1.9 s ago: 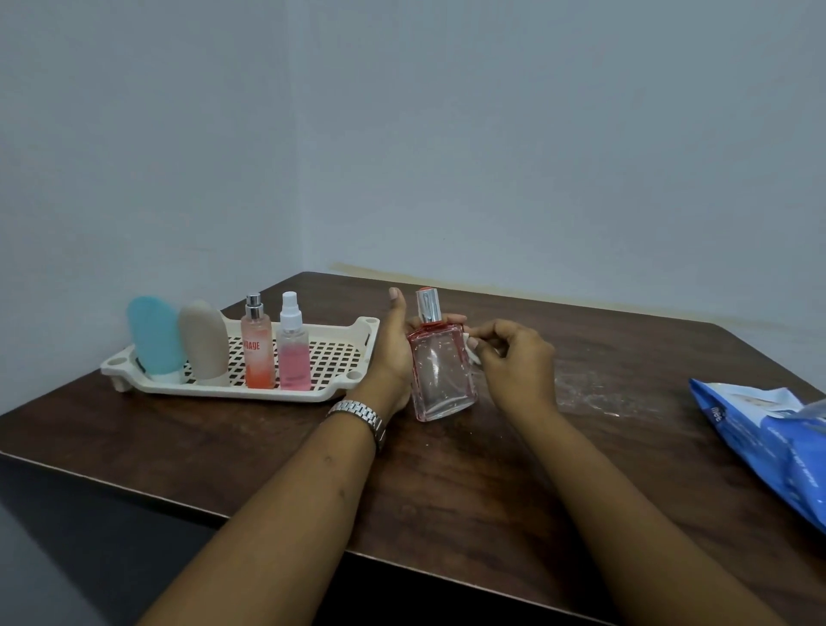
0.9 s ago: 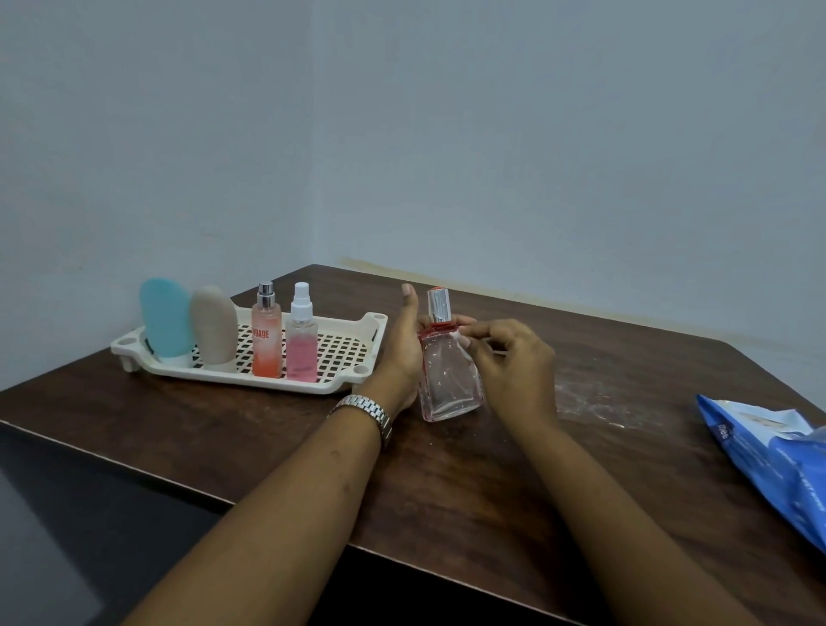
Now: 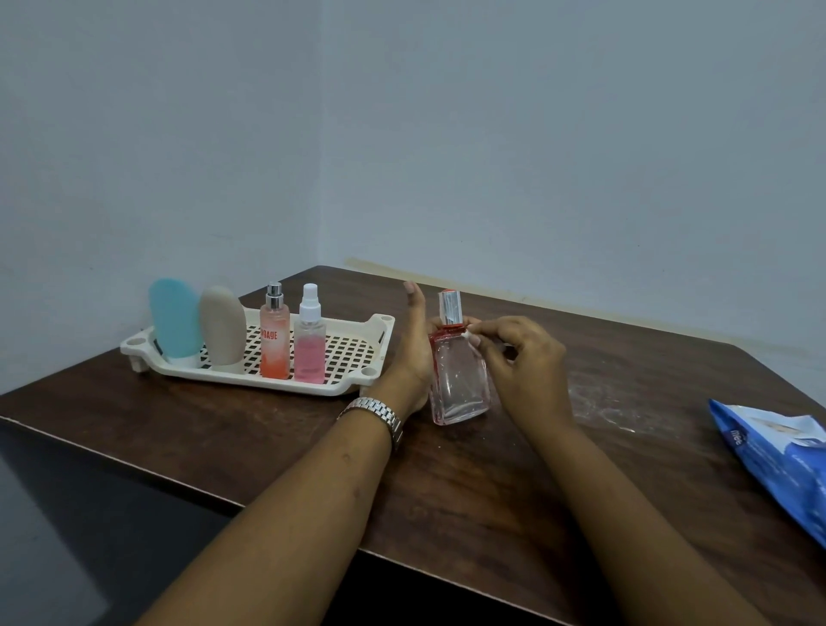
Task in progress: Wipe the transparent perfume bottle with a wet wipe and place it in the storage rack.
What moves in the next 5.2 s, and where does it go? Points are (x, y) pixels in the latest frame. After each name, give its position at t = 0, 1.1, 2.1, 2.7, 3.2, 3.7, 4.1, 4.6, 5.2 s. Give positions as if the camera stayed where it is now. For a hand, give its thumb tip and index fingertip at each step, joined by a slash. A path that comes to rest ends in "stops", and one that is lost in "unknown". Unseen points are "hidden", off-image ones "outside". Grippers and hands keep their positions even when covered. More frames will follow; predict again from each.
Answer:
transparent perfume bottle with red trim: (458, 369) (455, 370) (451, 364) (452, 374) (456, 343) (454, 341) (463, 366) (471, 367) (484, 377)
small white wet wipe: (474, 338) (445, 331) (440, 363) (431, 367) (434, 385) (442, 369) (472, 411) (495, 330) (488, 328)
left hand: (416, 281)/(487, 332) (412, 282)/(472, 334) (406, 280)/(479, 329) (471, 317)/(481, 335) (467, 316)/(477, 331) (472, 305)/(487, 327) (458, 307)/(471, 328) (482, 320)/(484, 323) (510, 362)/(503, 321)
right hand: (471, 333)/(471, 325) (463, 335)/(450, 328) (439, 370)/(433, 353) (442, 365)/(441, 358) (438, 387)/(446, 380) (447, 370)/(458, 372) (459, 416)/(487, 418) (483, 338)/(496, 337) (481, 333)/(494, 322)

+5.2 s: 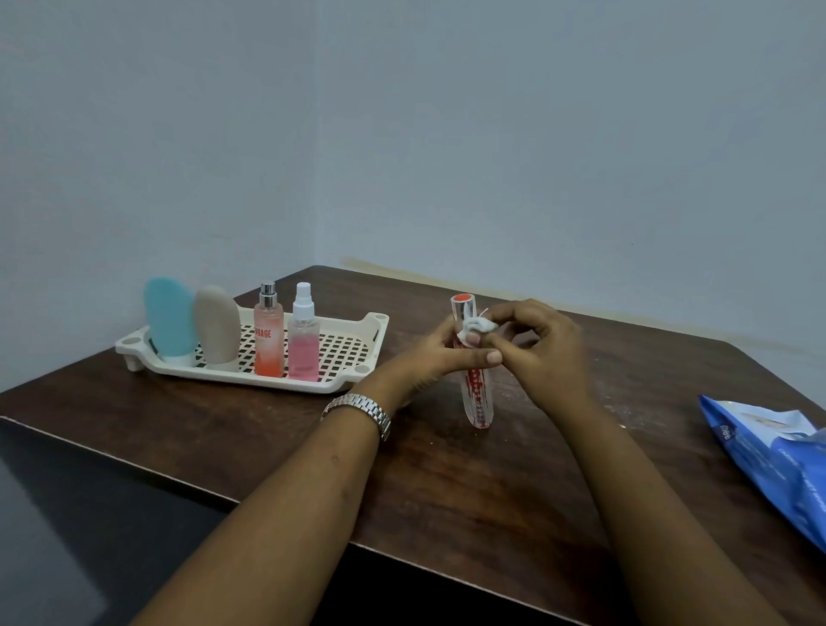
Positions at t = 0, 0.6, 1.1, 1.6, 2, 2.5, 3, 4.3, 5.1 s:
transparent perfume bottle with red trim: (475, 374) (483, 380) (483, 378) (470, 382) (467, 381) (462, 371) (465, 373) (443, 363) (443, 363)
small white wet wipe: (478, 327) (491, 312) (489, 315) (456, 314) (455, 330) (498, 302) (489, 290) (469, 327) (479, 332)
left hand: (500, 359)/(494, 319) (507, 371)/(499, 318) (516, 367)/(474, 289) (493, 349)/(463, 280) (485, 349)/(462, 283) (502, 352)/(463, 277) (516, 346)/(455, 277) (410, 287)/(455, 328) (417, 285)/(480, 326)
right hand: (470, 332)/(483, 320) (485, 316)/(487, 310) (485, 322)/(482, 318) (466, 323)/(465, 316) (470, 331)/(458, 331) (496, 306)/(495, 300) (501, 303)/(491, 290) (468, 326)/(464, 315) (475, 335)/(472, 330)

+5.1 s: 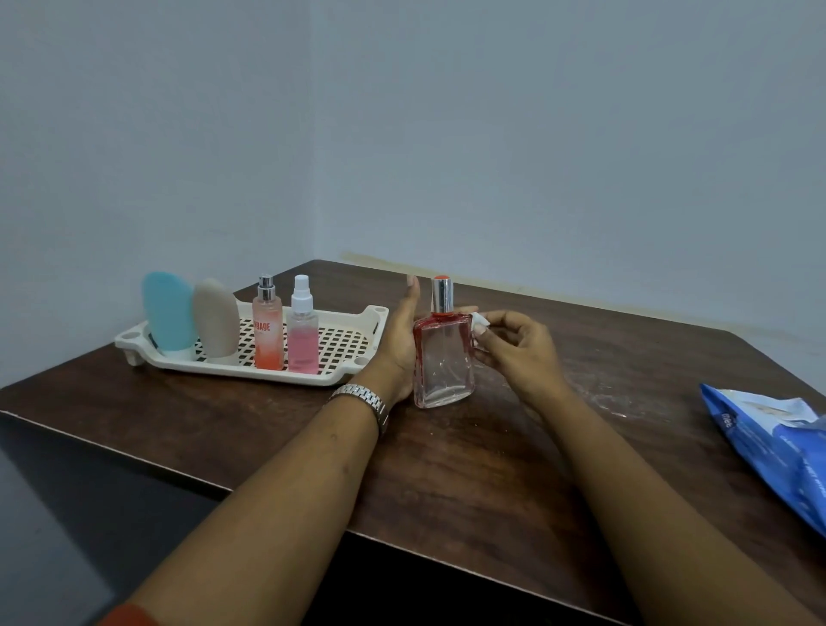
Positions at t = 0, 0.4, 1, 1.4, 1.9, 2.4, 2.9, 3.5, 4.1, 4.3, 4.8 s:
small white wet wipe: (479, 324) (480, 362) (474, 351) (464, 351) (469, 352) (465, 364) (449, 375) (448, 370) (448, 364) (443, 342) (444, 401)
left hand: (416, 277)/(480, 318) (408, 273)/(477, 323) (394, 276)/(465, 323) (392, 277)/(462, 325) (392, 278)/(459, 325) (389, 278)/(457, 324) (385, 278)/(451, 321) stops
right hand: (475, 326)/(472, 322) (475, 363)/(473, 361) (472, 347)/(471, 345) (464, 349)/(464, 347) (465, 347)/(463, 349) (462, 357)/(468, 363) (445, 366)/(457, 372) (443, 363)/(454, 369) (437, 364)/(441, 365) (437, 342)/(430, 333) (427, 406)/(424, 400)

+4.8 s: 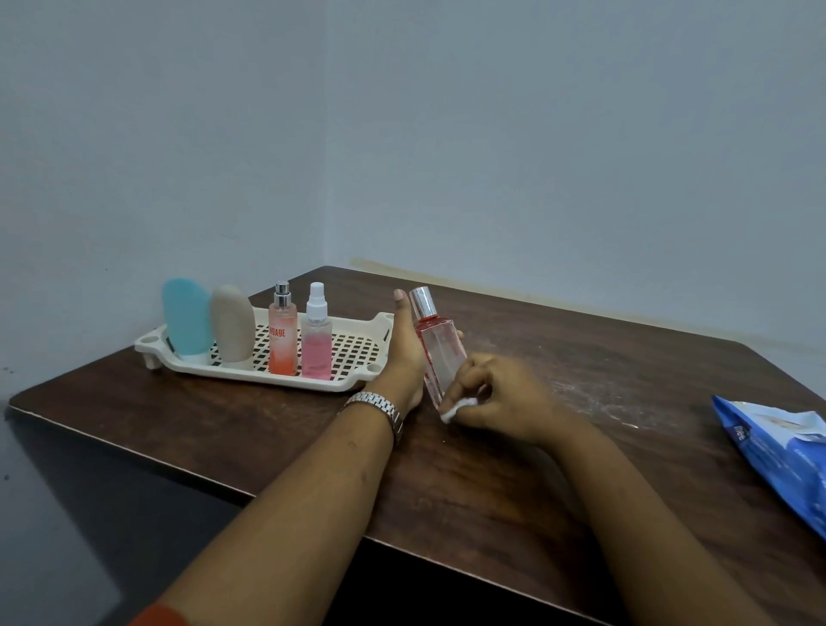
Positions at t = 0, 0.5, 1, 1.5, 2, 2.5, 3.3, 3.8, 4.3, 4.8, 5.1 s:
transparent perfume bottle with red trim: (443, 358) (444, 359) (445, 359) (443, 356) (446, 360) (453, 366) (461, 369) stops
small white wet wipe: (457, 409) (462, 386) (488, 384) (449, 403) (484, 373) (487, 348) (497, 361) (497, 333) (495, 387) (492, 383) (506, 335)
left hand: (402, 287)/(458, 331) (404, 289)/(459, 332) (403, 290)/(456, 329) (403, 289)/(456, 333) (405, 292)/(459, 333) (431, 289)/(477, 334) (457, 292)/(487, 331) (461, 292)/(493, 339) (458, 300)/(498, 333) (460, 295)/(497, 331) (465, 288)/(496, 325)
right hand: (440, 414)/(437, 408) (457, 389)/(452, 385) (485, 387)/(480, 381) (432, 407)/(441, 400) (474, 371)/(471, 371) (482, 348)/(479, 343) (498, 362)/(488, 356) (507, 329)/(488, 320) (495, 383)/(490, 386) (493, 373)/(484, 378) (504, 331)/(506, 323)

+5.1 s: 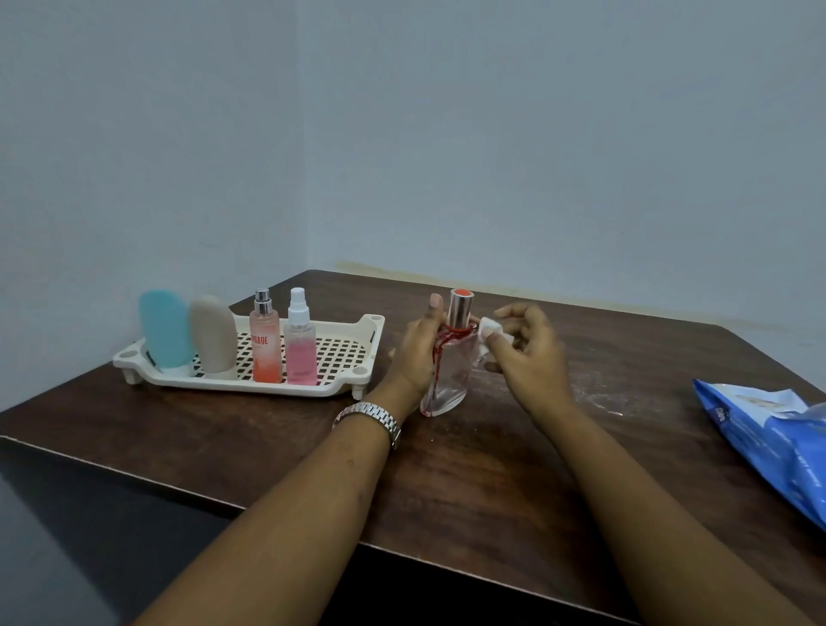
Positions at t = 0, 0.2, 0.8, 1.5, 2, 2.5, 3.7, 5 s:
small white wet wipe: (489, 332) (485, 327) (491, 309) (473, 308) (495, 339) (492, 332) (472, 318) (455, 337)
left hand: (445, 287)/(479, 322) (445, 286)/(479, 323) (444, 289)/(471, 325) (457, 301)/(465, 320) (466, 292)/(481, 323) (468, 294)/(463, 337) (460, 284)/(489, 307) (438, 274)/(482, 299)
right hand: (487, 327)/(489, 319) (476, 322)/(472, 315) (483, 300)/(483, 297) (479, 311)/(466, 299) (483, 333)/(485, 337) (505, 315)/(484, 312) (485, 332)/(475, 323) (470, 334)/(450, 336)

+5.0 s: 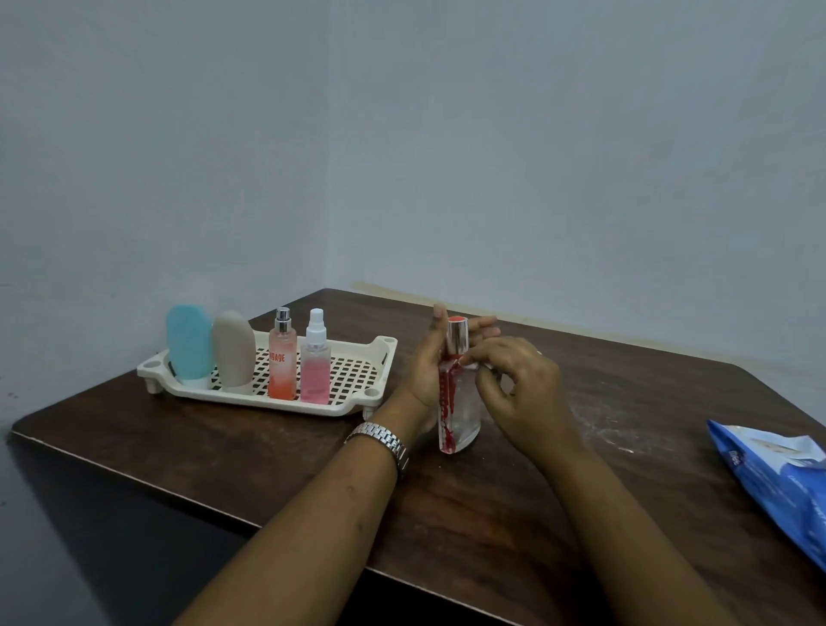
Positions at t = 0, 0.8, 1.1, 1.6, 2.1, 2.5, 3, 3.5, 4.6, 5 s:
small white wet wipe: (467, 363) (490, 357) (490, 356) (496, 358) (496, 357) (489, 354) (494, 385) (490, 375) (478, 353) (478, 361)
left hand: (453, 301)/(495, 326) (457, 306)/(494, 343) (476, 316)/(495, 351) (455, 310)/(497, 347) (444, 310)/(492, 351) (443, 309)/(489, 349) (417, 307)/(475, 348) stops
right hand: (482, 361)/(463, 361) (504, 355)/(482, 350) (506, 353)/(481, 343) (509, 358)/(489, 354) (507, 356)/(489, 356) (503, 355)/(483, 347) (488, 384)/(488, 386) (481, 371)/(485, 374) (489, 356)/(477, 338) (490, 363)/(476, 350)

